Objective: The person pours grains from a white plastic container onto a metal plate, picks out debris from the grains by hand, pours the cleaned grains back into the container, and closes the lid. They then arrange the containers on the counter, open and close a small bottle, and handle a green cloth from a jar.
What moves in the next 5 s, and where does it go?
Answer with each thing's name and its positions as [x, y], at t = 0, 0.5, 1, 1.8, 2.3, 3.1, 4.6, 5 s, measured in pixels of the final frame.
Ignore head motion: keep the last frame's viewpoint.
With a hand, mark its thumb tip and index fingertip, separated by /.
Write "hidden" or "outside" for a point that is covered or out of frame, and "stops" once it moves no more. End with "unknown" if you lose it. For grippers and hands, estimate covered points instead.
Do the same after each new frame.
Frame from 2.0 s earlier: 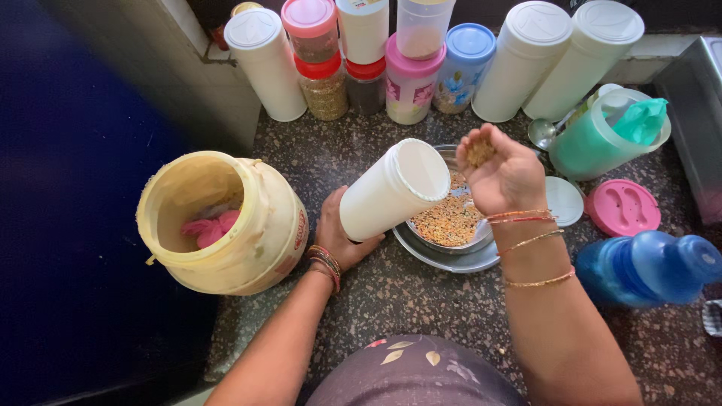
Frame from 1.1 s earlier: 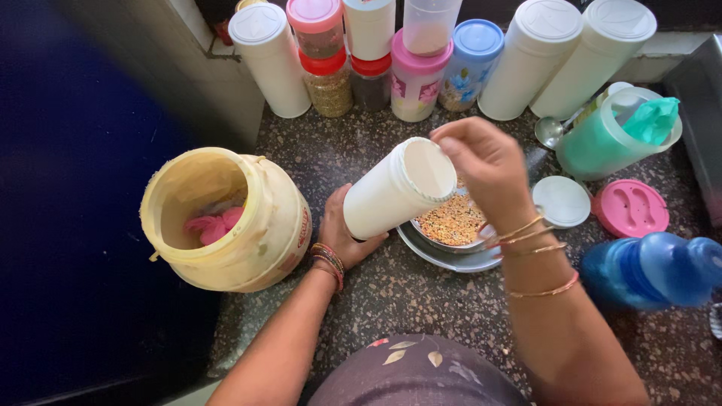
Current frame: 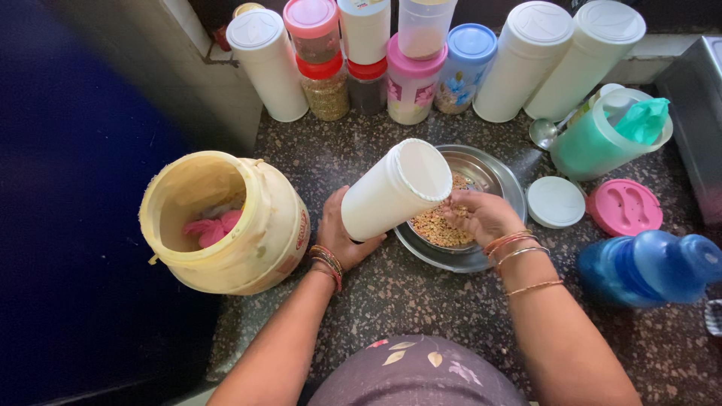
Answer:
mixed yellow grains: [444, 219] [482, 163] [418, 177] [443, 223] [430, 225] [454, 217] [441, 223] [431, 223]
right hand: [457, 197]/[451, 196] [496, 143]/[483, 137] [418, 146]/[408, 152] [451, 174]/[458, 165] [427, 224]/[417, 201] [492, 173]/[471, 173] [459, 197]/[468, 178] [416, 217]/[418, 186]

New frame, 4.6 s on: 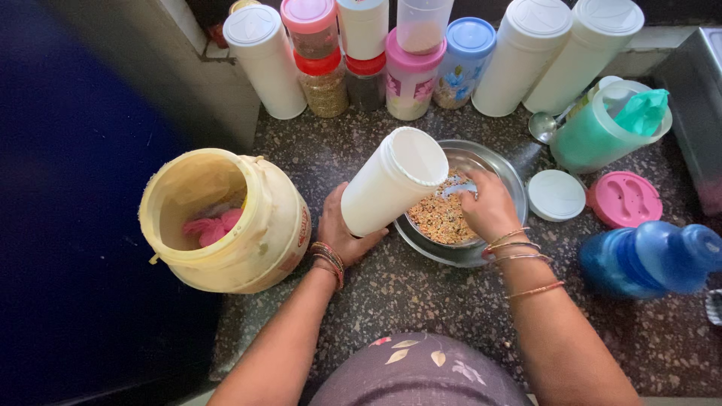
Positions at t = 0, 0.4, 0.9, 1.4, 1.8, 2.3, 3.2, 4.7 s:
mixed yellow grains: [441, 218] [431, 218] [428, 207] [441, 214] [430, 208] [442, 216] [432, 155] [440, 221]
left hand: [383, 233]/[357, 184] [385, 233]/[356, 186] [386, 226]/[347, 181] [385, 228]/[351, 184] [385, 229]/[347, 182] stops
right hand: [459, 191]/[467, 173] [416, 212]/[418, 181] [436, 218]/[430, 199] [470, 192]/[469, 186] [435, 228]/[437, 203] [458, 206]/[451, 200] [444, 115]/[421, 128] [442, 204]/[439, 202]

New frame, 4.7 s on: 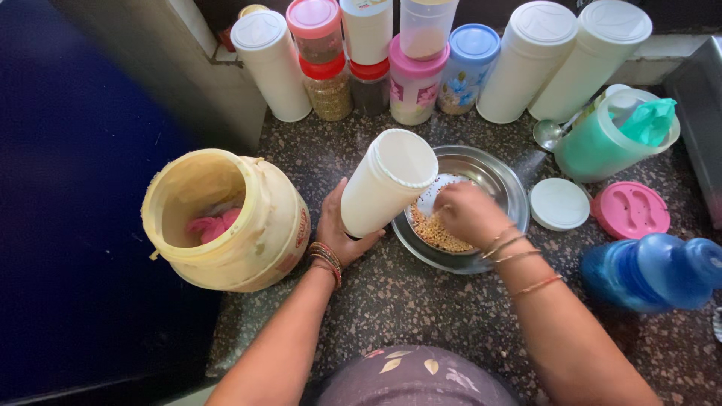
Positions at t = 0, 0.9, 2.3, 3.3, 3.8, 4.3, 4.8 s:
mixed yellow grains: [438, 228] [436, 223] [430, 219] [429, 219] [427, 220] [432, 228] [471, 190]
right hand: [441, 211]/[437, 209] [438, 192]/[441, 199] [410, 130]/[399, 143] [443, 232]/[443, 211] [415, 212]/[429, 188] [421, 199]/[427, 192] [472, 171]/[469, 173]

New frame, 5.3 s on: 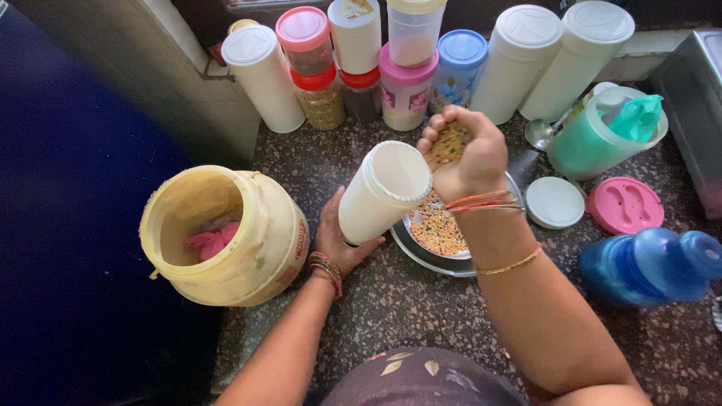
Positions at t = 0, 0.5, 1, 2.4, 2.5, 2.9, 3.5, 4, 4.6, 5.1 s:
mixed yellow grains: [448, 144] [438, 230] [438, 230] [468, 204] [468, 199] [462, 147] [431, 153] [440, 236] stops
right hand: [461, 111]/[454, 118] [404, 150]/[395, 164] [447, 144]/[442, 148] [463, 183]/[463, 186] [468, 180]/[464, 181] [478, 117]/[469, 119] [444, 117]/[433, 123] [392, 140]/[378, 156] [446, 135]/[437, 140] [452, 202]/[455, 195]

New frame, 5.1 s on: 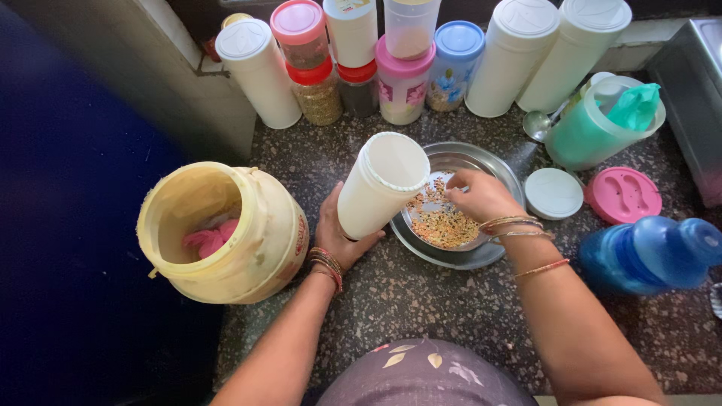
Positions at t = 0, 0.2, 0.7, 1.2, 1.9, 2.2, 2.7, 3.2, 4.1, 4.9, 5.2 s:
mixed yellow grains: [443, 226] [437, 225] [428, 223] [432, 226] [434, 230] [434, 230] [434, 230] [434, 230] [427, 222] [440, 225] [440, 225]
right hand: [450, 196]/[452, 188] [436, 206]/[443, 183] [418, 215]/[409, 202] [439, 206]/[434, 206] [417, 137]/[412, 132] [393, 164]/[388, 159] [387, 175]/[378, 166] [440, 170]/[433, 158] [431, 232]/[426, 218] [462, 170]/[453, 166] [421, 137]/[414, 133]

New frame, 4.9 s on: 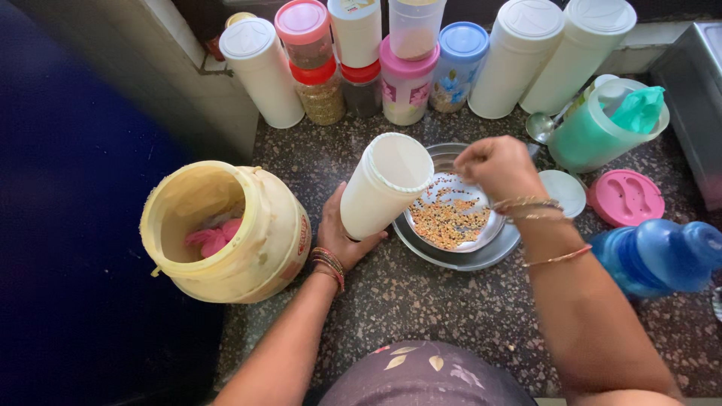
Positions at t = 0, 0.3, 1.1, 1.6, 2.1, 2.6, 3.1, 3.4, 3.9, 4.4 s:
open white plastic container: [385, 187] [385, 187] [374, 188] [383, 185] [385, 187] [377, 171] [386, 177] stops
round steel bowl: [455, 203] [455, 203] [455, 203] [455, 203] [459, 201] [468, 201] [472, 199] [491, 172] [509, 57] [410, 41]
mixed yellow grains: [447, 222] [447, 222] [447, 222] [447, 222] [447, 222] [458, 225] [470, 227] [488, 205] [502, 119] [411, 106]
left hand: [384, 236]/[344, 185] [385, 235]/[346, 185] [384, 236]/[343, 183] [384, 236]/[344, 184] [383, 234]/[347, 186] [388, 215]/[356, 170] [344, 148]/[345, 129] [354, 107]/[364, 102] [377, 114]/[390, 108] [301, 41]/[358, 40]
right hand: [466, 170]/[458, 165] [427, 136]/[420, 132] [393, 175]/[381, 168] [448, 149]/[442, 142] [498, 183]/[497, 159] [515, 192]/[517, 179] [526, 192]/[529, 181] [550, 164]/[554, 154] [580, 78]/[581, 67] [484, 29]/[481, 16]

